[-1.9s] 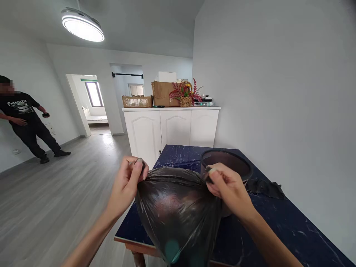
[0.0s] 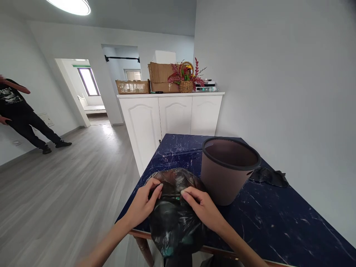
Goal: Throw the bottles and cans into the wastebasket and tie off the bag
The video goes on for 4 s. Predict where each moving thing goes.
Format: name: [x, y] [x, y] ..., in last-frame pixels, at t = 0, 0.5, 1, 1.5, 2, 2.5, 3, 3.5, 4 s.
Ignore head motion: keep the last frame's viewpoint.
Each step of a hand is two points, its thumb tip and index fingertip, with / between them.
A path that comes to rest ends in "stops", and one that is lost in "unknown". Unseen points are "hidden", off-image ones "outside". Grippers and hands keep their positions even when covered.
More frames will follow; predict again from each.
filled black trash bag: [176, 212] [176, 222] [183, 227] [185, 229] [184, 218] [184, 226] [186, 224] [185, 225] [183, 226]
left hand: [162, 186]/[161, 193] [169, 177]/[170, 181] [189, 190]/[189, 193] [194, 213]/[184, 168] [175, 188]/[182, 192] [179, 203]/[186, 204] [180, 198]/[181, 207] [184, 196]/[180, 206] [188, 183]/[188, 195]
right hand: [183, 193]/[182, 203] [189, 184]/[188, 180] [188, 189]/[181, 185] [183, 190]/[180, 196] [184, 189]/[182, 185] [170, 200]/[169, 188] [189, 193]/[183, 207] [197, 199]/[192, 196] [196, 200]/[189, 202]

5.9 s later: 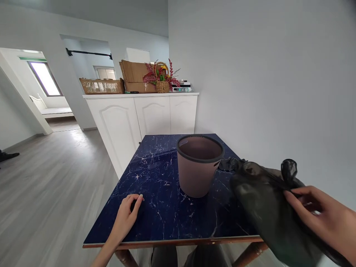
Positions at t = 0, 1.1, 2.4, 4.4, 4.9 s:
filled black trash bag: [275, 211] [252, 186] [263, 191] stops
empty black bin liner: [231, 165] [231, 165] hidden [262, 247] [261, 212]
left hand: [143, 197]/[143, 201] [142, 198]/[141, 200] [141, 199]/[140, 201] [217, 231]/[209, 226] [200, 202]/[191, 217]
right hand: [274, 191]/[285, 193] [257, 178]/[260, 174] [225, 156]/[221, 151] unknown

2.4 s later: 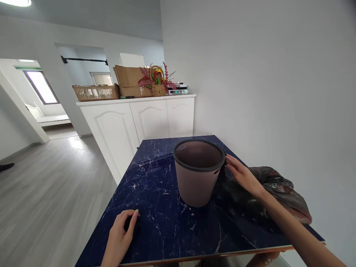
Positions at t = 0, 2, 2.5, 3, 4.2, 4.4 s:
empty black bin liner: hidden outside [235, 237] [205, 253] outside outside
left hand: [138, 214]/[138, 215] [223, 262]/[213, 252] [201, 226]/[192, 242] [160, 232]/[155, 242] outside outside

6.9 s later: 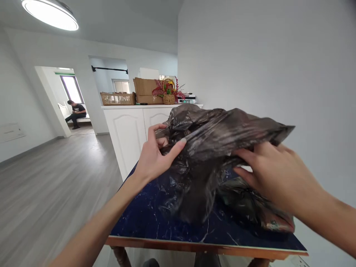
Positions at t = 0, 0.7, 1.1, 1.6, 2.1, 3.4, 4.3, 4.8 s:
empty black bin liner: [206, 152] [204, 166] [201, 164] [188, 163] [189, 170] [195, 161] [194, 170] [187, 168]
left hand: [178, 141]/[167, 130] [190, 155]/[192, 153] [194, 155]/[197, 151] [182, 120]/[185, 127] [185, 138]/[183, 145] [178, 145]/[177, 144] [175, 190]/[174, 188] [157, 188]/[153, 189]
right hand: [239, 165]/[234, 159] [228, 172]/[225, 173] [217, 180]/[217, 177] [196, 160]/[189, 154] [197, 166]/[191, 166] [227, 161]/[224, 160] [221, 203]/[211, 193] [195, 157]/[189, 159]

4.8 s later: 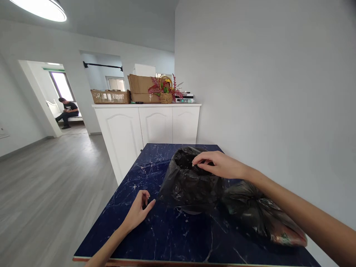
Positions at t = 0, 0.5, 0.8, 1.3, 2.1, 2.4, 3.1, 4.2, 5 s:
empty black bin liner: [190, 179] [192, 181] [190, 181] [190, 178] [209, 158] [219, 157] [224, 159] stops
mauve plastic wastebasket: [192, 208] [191, 207] [190, 206] [189, 205] [207, 175] [217, 174] [220, 177] stops
left hand: [154, 199]/[150, 199] [154, 199]/[152, 203] [155, 200]/[153, 203] [155, 202]/[153, 207] [153, 203]/[153, 208] [153, 204]/[152, 208] [150, 220]/[150, 224] [147, 222]/[147, 229] [146, 218]/[145, 226]
right hand: [199, 165]/[191, 167] [191, 182]/[188, 179] [193, 167]/[190, 166] [187, 169]/[187, 171] [212, 160]/[212, 154] [225, 162]/[230, 147] [212, 232]/[209, 231] [215, 233]/[212, 230] [215, 231]/[212, 229]

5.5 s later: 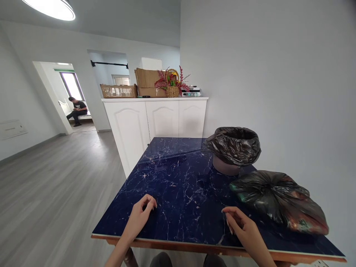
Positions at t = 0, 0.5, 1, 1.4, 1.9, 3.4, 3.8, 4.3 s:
filled black trash bag: [278, 202] [278, 202] [278, 202] [278, 202] [278, 202] [228, 204] [221, 211] [223, 219]
left hand: [155, 197]/[154, 208] [158, 197]/[155, 204] [155, 196]/[155, 206] [153, 196]/[153, 206] [153, 197]/[152, 207] [156, 199]/[155, 207] [177, 210]/[184, 212] [196, 228]/[193, 237]
right hand: [226, 213]/[222, 214] [226, 213]/[223, 213] [225, 213]/[222, 213] [225, 213]/[222, 214] [224, 209]/[223, 207] [200, 217]/[198, 214] [187, 243]/[178, 233] [221, 237]/[209, 229]

